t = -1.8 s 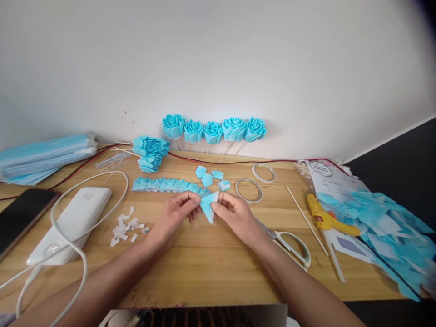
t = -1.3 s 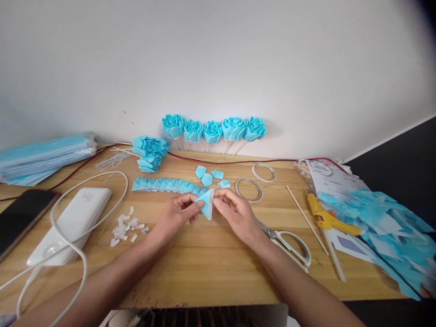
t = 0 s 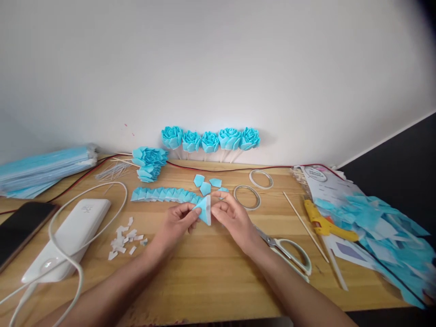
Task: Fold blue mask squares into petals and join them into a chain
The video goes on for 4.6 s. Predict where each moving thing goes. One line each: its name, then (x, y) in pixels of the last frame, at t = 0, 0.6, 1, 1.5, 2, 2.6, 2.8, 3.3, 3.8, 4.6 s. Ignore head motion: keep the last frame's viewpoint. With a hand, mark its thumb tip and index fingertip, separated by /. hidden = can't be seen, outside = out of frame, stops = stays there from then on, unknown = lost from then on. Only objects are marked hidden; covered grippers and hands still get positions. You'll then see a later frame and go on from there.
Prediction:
blue mask square petal: (204, 208) (208, 210) (208, 211) (207, 213) (208, 214) (206, 217) (206, 217) (207, 223) (201, 211) (201, 209)
left hand: (203, 210)/(197, 222) (195, 204)/(199, 214) (203, 212)/(198, 223) (201, 208)/(198, 223) (204, 213)/(200, 221) (206, 217)/(200, 224) (206, 216)/(201, 223) (208, 221)/(203, 227) (199, 210)/(197, 217) (202, 211)/(198, 220)
right hand: (211, 210)/(210, 200) (213, 212)/(222, 219) (212, 212)/(221, 220) (211, 214)/(220, 222) (210, 215)/(219, 223) (208, 218)/(218, 225) (208, 217)/(218, 225) (209, 215)/(211, 217) (216, 214)/(202, 210) (206, 217)/(208, 220)

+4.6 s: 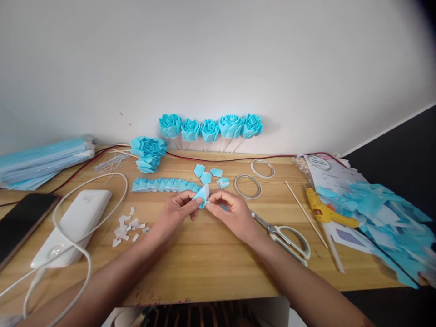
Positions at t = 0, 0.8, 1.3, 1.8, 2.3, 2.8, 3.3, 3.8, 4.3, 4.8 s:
blue mask square petal: (202, 196) (203, 197) (202, 199) (206, 199) (207, 198) (204, 200) (207, 206) (202, 204) stops
left hand: (203, 199)/(199, 207) (206, 203)/(201, 209) (205, 204)/(197, 212) (207, 203)/(201, 213) (204, 198)/(201, 209) (207, 203)/(202, 211) (210, 209)/(204, 215) (208, 204)/(201, 211) stops
right hand: (207, 204)/(209, 207) (208, 205)/(203, 194) (208, 205)/(203, 202) (210, 202)/(215, 207) (211, 199)/(217, 206) (210, 198)/(212, 207) (209, 204)/(209, 204) (215, 203)/(200, 200) (215, 203)/(199, 200) (210, 202)/(212, 213)

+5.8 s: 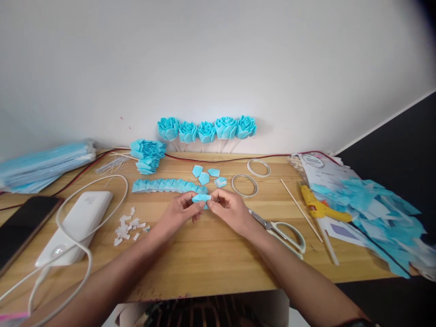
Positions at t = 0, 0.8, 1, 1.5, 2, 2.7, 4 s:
blue mask square petal: (202, 199) (198, 197) (197, 197) (199, 202) (203, 208) stops
left hand: (207, 204)/(201, 209) (200, 199)/(195, 205) (199, 199)/(195, 205) (204, 204)/(197, 211) (207, 211)/(200, 219) stops
right hand: (208, 202)/(214, 207) (261, 202)/(254, 197) (266, 217)/(258, 213) (261, 216)/(255, 217) (262, 212)/(259, 215) (262, 212)/(258, 215) (261, 220)/(255, 215)

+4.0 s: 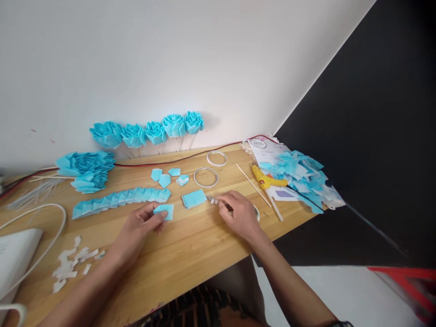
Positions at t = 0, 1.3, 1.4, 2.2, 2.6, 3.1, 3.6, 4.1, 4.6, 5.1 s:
blue mask square petal: (165, 212) (166, 212) (166, 212) (160, 210) (159, 209) (160, 207) (161, 209) (163, 201) stops
left hand: (167, 211)/(162, 221) (169, 212)/(163, 222) (169, 213)/(164, 220) (166, 210)/(162, 217) (165, 210)/(160, 219) (163, 210)/(164, 215) (162, 206)/(160, 217) (165, 207)/(166, 212) (165, 208)/(159, 215) (166, 205)/(161, 213)
right hand: (222, 204)/(217, 202) (213, 202)/(209, 202) (200, 209)/(193, 209) (174, 211)/(165, 214) (173, 212)/(162, 212) (174, 211)/(165, 212) (179, 203)/(168, 195) (169, 202)/(161, 189) (171, 204)/(163, 188) (179, 187)/(173, 177)

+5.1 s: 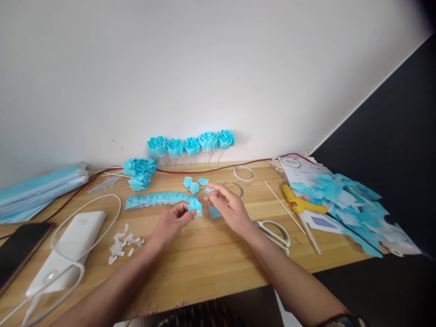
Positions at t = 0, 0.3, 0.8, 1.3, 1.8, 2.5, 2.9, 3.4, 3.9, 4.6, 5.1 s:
left hand: (197, 210)/(192, 217) (194, 209)/(188, 219) (196, 213)/(192, 221) (198, 214)/(191, 227) (199, 212)/(191, 226) (199, 213)/(191, 227) (196, 209)/(187, 226) (201, 217)/(199, 224) (197, 214)/(192, 221) (187, 201)/(185, 212) (188, 204)/(187, 209)
right hand: (211, 196)/(205, 186) (247, 204)/(240, 199) (247, 218)/(244, 222) (252, 211)/(250, 215) (211, 210)/(201, 208) (209, 214)/(200, 211) (212, 216)/(196, 212) (205, 215)/(199, 198) (195, 208)/(190, 193) (195, 209)/(192, 189) (193, 213)/(188, 192)

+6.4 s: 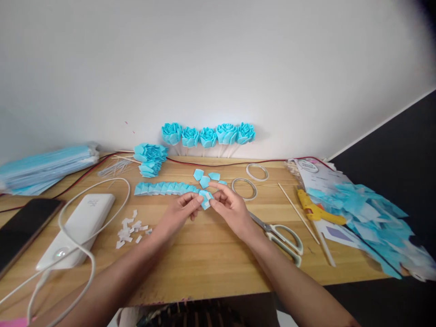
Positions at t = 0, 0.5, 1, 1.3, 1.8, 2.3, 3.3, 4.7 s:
blue mask square petal: (205, 199) (205, 199) (206, 198) (208, 200) (210, 201) (207, 196) (212, 207) (222, 183)
left hand: (204, 197)/(200, 207) (205, 203)/(198, 210) (203, 199)/(200, 206) (204, 200)/(200, 206) (205, 202)/(201, 208) (204, 198)/(200, 206) (210, 208)/(203, 215) (212, 215)/(214, 224)
right hand: (210, 200)/(208, 185) (215, 196)/(209, 185) (213, 197)/(211, 183) (213, 197)/(209, 183) (221, 189)/(212, 181) (209, 204)/(207, 184) (216, 194)/(210, 183) (226, 182)/(229, 173)

